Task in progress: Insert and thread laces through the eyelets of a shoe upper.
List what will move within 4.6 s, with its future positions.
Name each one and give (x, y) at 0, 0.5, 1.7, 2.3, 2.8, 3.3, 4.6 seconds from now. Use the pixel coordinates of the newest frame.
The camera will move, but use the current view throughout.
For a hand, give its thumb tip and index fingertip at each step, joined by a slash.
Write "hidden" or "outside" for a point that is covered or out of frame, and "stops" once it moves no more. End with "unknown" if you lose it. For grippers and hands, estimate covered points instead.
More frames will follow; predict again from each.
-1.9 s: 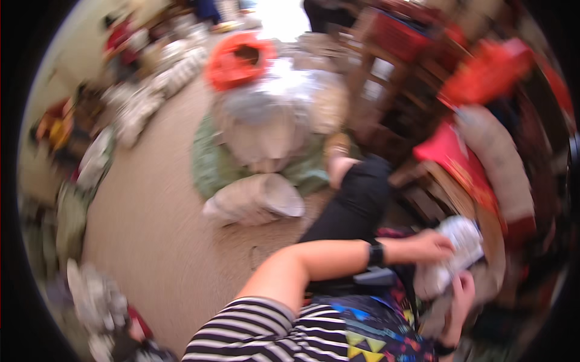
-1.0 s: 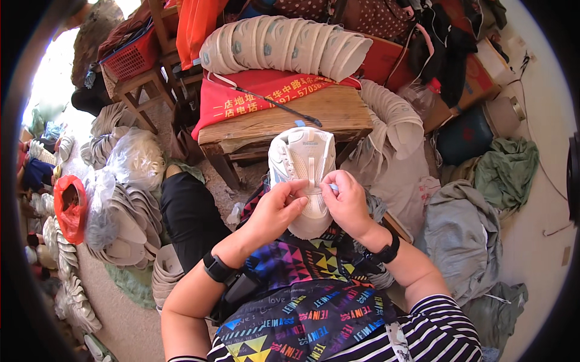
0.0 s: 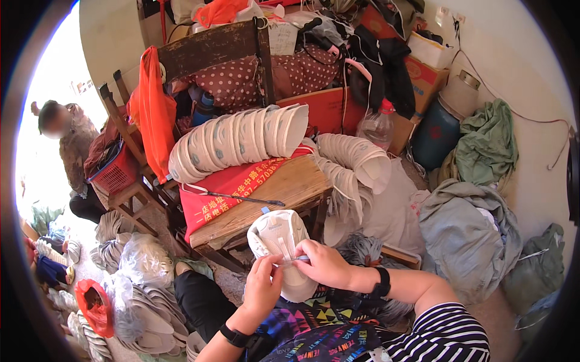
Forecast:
white shoe upper: (285, 253) (282, 254) (277, 257) (270, 259) (278, 255) (287, 256) (289, 254)
grey-blue flat shoelace: (292, 261) (285, 259) (272, 269) (280, 265) (293, 258) stops
left hand: (280, 270)/(279, 257) (277, 265)/(278, 258) (106, 301)/(107, 299) (116, 274)/(116, 275) (225, 299)/(226, 299) (123, 290)/(122, 277) (277, 269)/(274, 275)
right hand: (295, 261)/(299, 254) (289, 260)/(295, 256) (337, 281)/(336, 286) (384, 223)/(379, 222) (477, 166)/(476, 160) (420, 193)/(419, 186) (302, 255)/(307, 256)

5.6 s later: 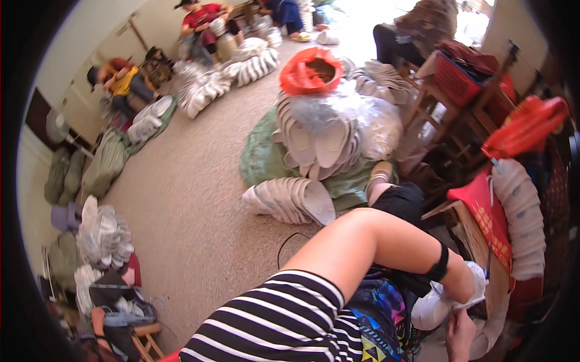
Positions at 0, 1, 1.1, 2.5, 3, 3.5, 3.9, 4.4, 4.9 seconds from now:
white shoe upper: (444, 299) (456, 295) (456, 296) (457, 293) (454, 290) (453, 294) (430, 288) stops
grey-blue flat shoelace: (464, 304) hidden hidden hidden hidden hidden (460, 302) (444, 289) (454, 298)
left hand: (448, 293)/(455, 294) (453, 292)/(464, 289) (455, 293)/(465, 289) (467, 300)/(468, 295) (467, 307)/(465, 302) (459, 310)/(465, 307) (452, 302)/(467, 296) (470, 283)/(476, 275) (474, 282)/(485, 272)
right hand: (453, 317)/(456, 314) (466, 294)/(470, 288) (469, 292)/(472, 286) (486, 293)/(490, 286) (458, 314)/(468, 302) (457, 317)/(466, 304) (449, 311)/(459, 307) (451, 307)/(456, 307) (484, 290)/(483, 284)

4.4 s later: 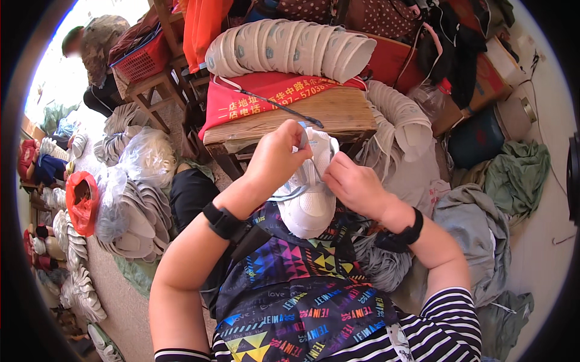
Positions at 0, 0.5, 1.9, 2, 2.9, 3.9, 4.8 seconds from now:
grey-blue flat shoelace: (295, 188) (307, 186) (285, 178) (284, 180) (299, 184) (295, 183) (291, 182)
left hand: (308, 152)/(303, 142) (305, 150)/(306, 129) (259, 150)/(262, 167) (263, 161)/(262, 175) (268, 187)/(270, 198) (278, 187)/(276, 196) (271, 193)/(285, 194)
right hand: (326, 184)/(330, 178) (321, 143)/(313, 140) (318, 189)/(330, 180) (315, 191)/(328, 180) (343, 180)/(342, 177) (314, 223)/(316, 217) (301, 234)/(305, 226)

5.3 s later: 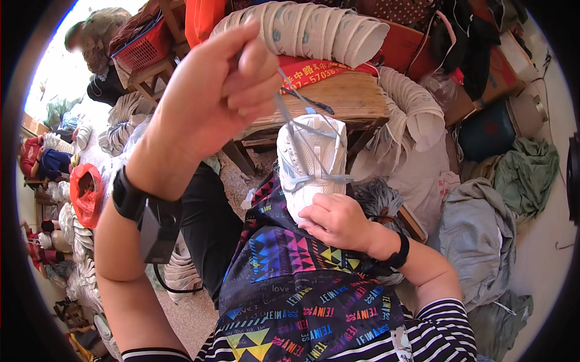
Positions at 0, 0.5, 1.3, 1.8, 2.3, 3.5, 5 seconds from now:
grey-blue flat shoelace: (301, 154) (283, 146) (315, 171) (313, 175) stops
right hand: (306, 226)/(310, 217) (310, 209)/(311, 193) (432, 97)/(432, 107) (511, 170)/(511, 163) (380, 154)/(369, 152) (345, 178)/(345, 178) (340, 173)/(339, 166)

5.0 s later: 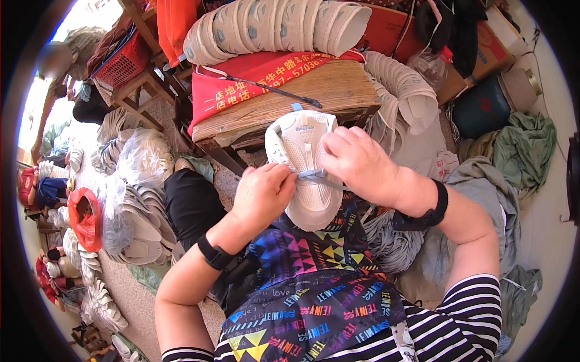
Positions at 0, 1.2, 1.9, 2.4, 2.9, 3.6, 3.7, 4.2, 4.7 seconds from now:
grey-blue flat shoelace: (310, 176) (291, 172) (314, 163) (298, 155) (309, 160) (308, 163) (289, 153) (311, 158) (311, 162)
left hand: (291, 180)/(284, 179) (301, 59)/(299, 67) (301, 22)/(340, 52) (279, 16)/(274, 77) (280, 47)/(278, 104) outside/(322, 71) outside/(324, 44) (132, 104)/(147, 93) (112, 148)/(116, 141)
right hand: (335, 168)/(333, 162) (331, 67)/(320, 77) unknown

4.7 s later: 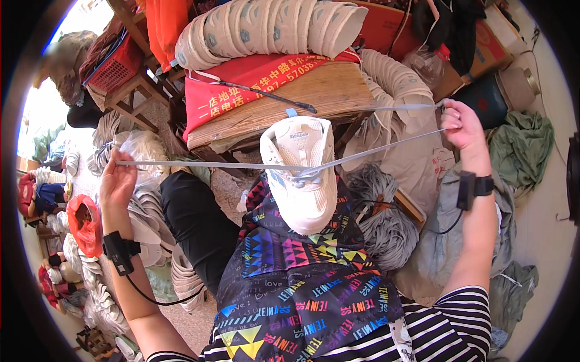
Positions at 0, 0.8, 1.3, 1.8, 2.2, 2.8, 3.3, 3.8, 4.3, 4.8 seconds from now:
white shoe upper: (300, 174) (296, 176) (299, 175) (298, 174) (298, 175) (300, 176) (300, 175) (286, 188) (294, 184) (300, 178)
grey-blue flat shoelace: (304, 169) (288, 175) (301, 176) (301, 178) (300, 178) (300, 179) (306, 176) (290, 184) (325, 144) (299, 174)
left hand: (103, 161)/(106, 153) (232, 152)/(242, 155) (266, 171)/(272, 174) (264, 176)/(270, 180) (272, 180)/(277, 186) (276, 176)/(273, 163) (291, 173)/(285, 170) (288, 122)/(285, 126) (323, 139)/(332, 159) (281, 85)/(304, 117)
right hand: (447, 97)/(447, 101) (307, 181)/(310, 170) (331, 159)/(331, 162) (333, 166)/(332, 166) (330, 169)/(336, 172) (330, 167)/(324, 151) (320, 172)/(326, 164) (296, 144)/(295, 157) unknown

